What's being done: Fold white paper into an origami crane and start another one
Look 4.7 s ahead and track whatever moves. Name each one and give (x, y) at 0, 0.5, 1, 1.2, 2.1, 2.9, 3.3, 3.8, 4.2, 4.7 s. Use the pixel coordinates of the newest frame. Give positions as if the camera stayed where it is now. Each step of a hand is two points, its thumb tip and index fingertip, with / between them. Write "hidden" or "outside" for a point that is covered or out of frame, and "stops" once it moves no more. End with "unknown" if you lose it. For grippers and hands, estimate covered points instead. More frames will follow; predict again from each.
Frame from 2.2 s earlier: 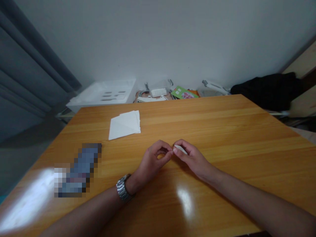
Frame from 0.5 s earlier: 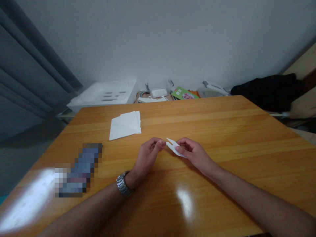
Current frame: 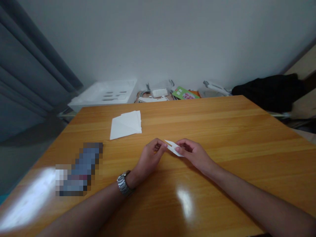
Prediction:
left hand: (168, 145)/(166, 149) (168, 145)/(166, 149) (165, 143)/(163, 146) (164, 142)/(162, 145) (166, 145)/(171, 142) (168, 146)/(167, 150) stops
right hand: (175, 148)/(175, 147) (177, 147)/(175, 146) (178, 145)/(180, 141) (178, 145)/(180, 144) (178, 148)/(178, 149) (176, 146)/(176, 149) (177, 145)/(177, 148) (178, 144)/(180, 148) (179, 144)/(180, 148) (180, 145)/(178, 146)

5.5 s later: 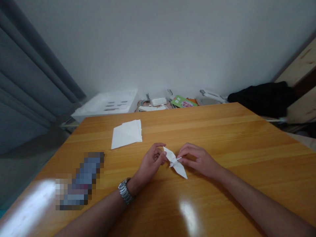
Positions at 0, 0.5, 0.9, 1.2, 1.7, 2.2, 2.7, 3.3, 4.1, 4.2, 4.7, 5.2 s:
white origami crane: (175, 163) (187, 139) (191, 133) stops
left hand: (167, 152)/(165, 146) (164, 156)/(166, 154) (164, 157)/(167, 154) (164, 158)/(167, 154) (163, 156)/(165, 153) (162, 156)/(164, 153) (143, 142)/(144, 140) (131, 143)/(130, 139) (130, 139)/(129, 140) (132, 140)/(130, 140) (131, 138)/(129, 139) (131, 135)/(132, 136)
right hand: (180, 160)/(178, 160) (192, 137)/(192, 137) (196, 132)/(196, 133) (194, 132)/(196, 132) (185, 148)/(183, 146) (177, 159)/(170, 152) stops

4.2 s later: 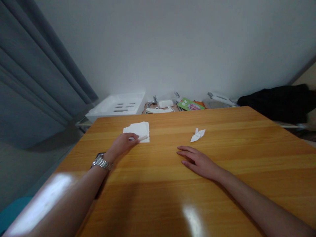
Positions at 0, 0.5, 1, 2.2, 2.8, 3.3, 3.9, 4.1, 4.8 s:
white paper sheet: (137, 132) (138, 132) (140, 130) (178, 159) (176, 160) (176, 159) (177, 160) stops
left hand: (140, 140)/(138, 140) (139, 138)/(137, 139) (140, 136)/(141, 136) (176, 162)/(175, 150) (173, 163)/(172, 148) (173, 164)/(172, 147) (175, 165)/(173, 150) (177, 171)/(175, 161) (176, 172)/(175, 166)
right hand: (184, 161)/(177, 154) (184, 161)/(177, 154) (184, 162)/(178, 154) (183, 161)/(178, 151) (177, 162)/(175, 146) (177, 165)/(174, 147) (181, 163)/(179, 146) (182, 163)/(180, 146) (184, 165)/(180, 152)

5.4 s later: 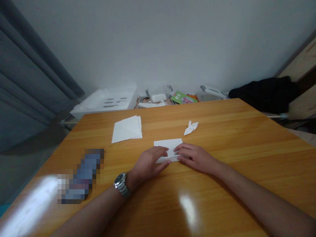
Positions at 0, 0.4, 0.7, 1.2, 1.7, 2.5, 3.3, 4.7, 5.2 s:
left hand: (168, 162)/(168, 158) (167, 157)/(168, 149) (167, 155)/(166, 145) (167, 156)/(167, 145) (167, 156)/(167, 146) (163, 148)/(163, 142) (163, 147)/(164, 144) (163, 147)/(164, 144) (164, 149)/(167, 146)
right hand: (179, 158)/(176, 158) (179, 152)/(178, 152) (178, 150)/(177, 149) (178, 151)/(174, 144) (178, 151)/(177, 148) (180, 146)/(180, 146) (181, 145)/(180, 147) (181, 145)/(181, 147) (180, 147)/(180, 149)

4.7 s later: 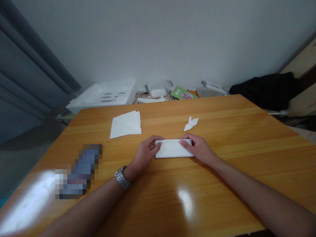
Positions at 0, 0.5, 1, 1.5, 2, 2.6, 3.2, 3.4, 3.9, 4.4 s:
white paper sheet: (174, 149) (174, 151) (173, 154) (175, 153) (175, 152) (175, 153) (174, 154) (176, 158) (178, 160) (179, 155)
left hand: (162, 143)/(164, 140) (164, 145)/(166, 142) (165, 147)/(169, 146) (165, 145)/(162, 136) (164, 143)/(162, 143) (164, 142)/(162, 144) (164, 143)/(162, 146) (167, 146)/(165, 147) (169, 146)/(167, 149) (168, 145)/(167, 146)
right hand: (181, 141)/(181, 143) (179, 143)/(180, 145) (178, 147)/(177, 148) (178, 145)/(178, 149) (178, 145)/(179, 148) (178, 145)/(178, 149) (178, 147)/(177, 150) (176, 149)/(176, 152) (176, 149)/(176, 154) (178, 144)/(179, 149)

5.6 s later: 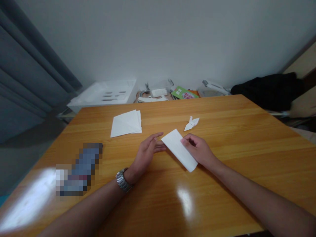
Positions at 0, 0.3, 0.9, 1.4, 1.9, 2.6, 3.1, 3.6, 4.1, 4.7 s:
white paper sheet: (180, 150) (179, 150) (173, 154) (175, 166) (177, 165) (174, 169) (177, 162) (176, 162) (174, 156) (175, 163)
left hand: (159, 137)/(163, 134) (169, 144)/(167, 148) (163, 140)/(163, 145) (168, 147)/(166, 152) (169, 146)/(167, 152) (167, 144)/(167, 148) (170, 148)/(169, 152) (170, 148)/(167, 151) (166, 143)/(163, 147) (168, 145)/(167, 142)
right hand: (181, 140)/(183, 145) (181, 140)/(183, 145) (178, 145)/(181, 151) (178, 144)/(178, 151) (179, 143)/(177, 149) (177, 146)/(178, 154) (180, 142)/(178, 147) (180, 143)/(177, 147) (177, 147)/(180, 155) (176, 152)/(183, 158)

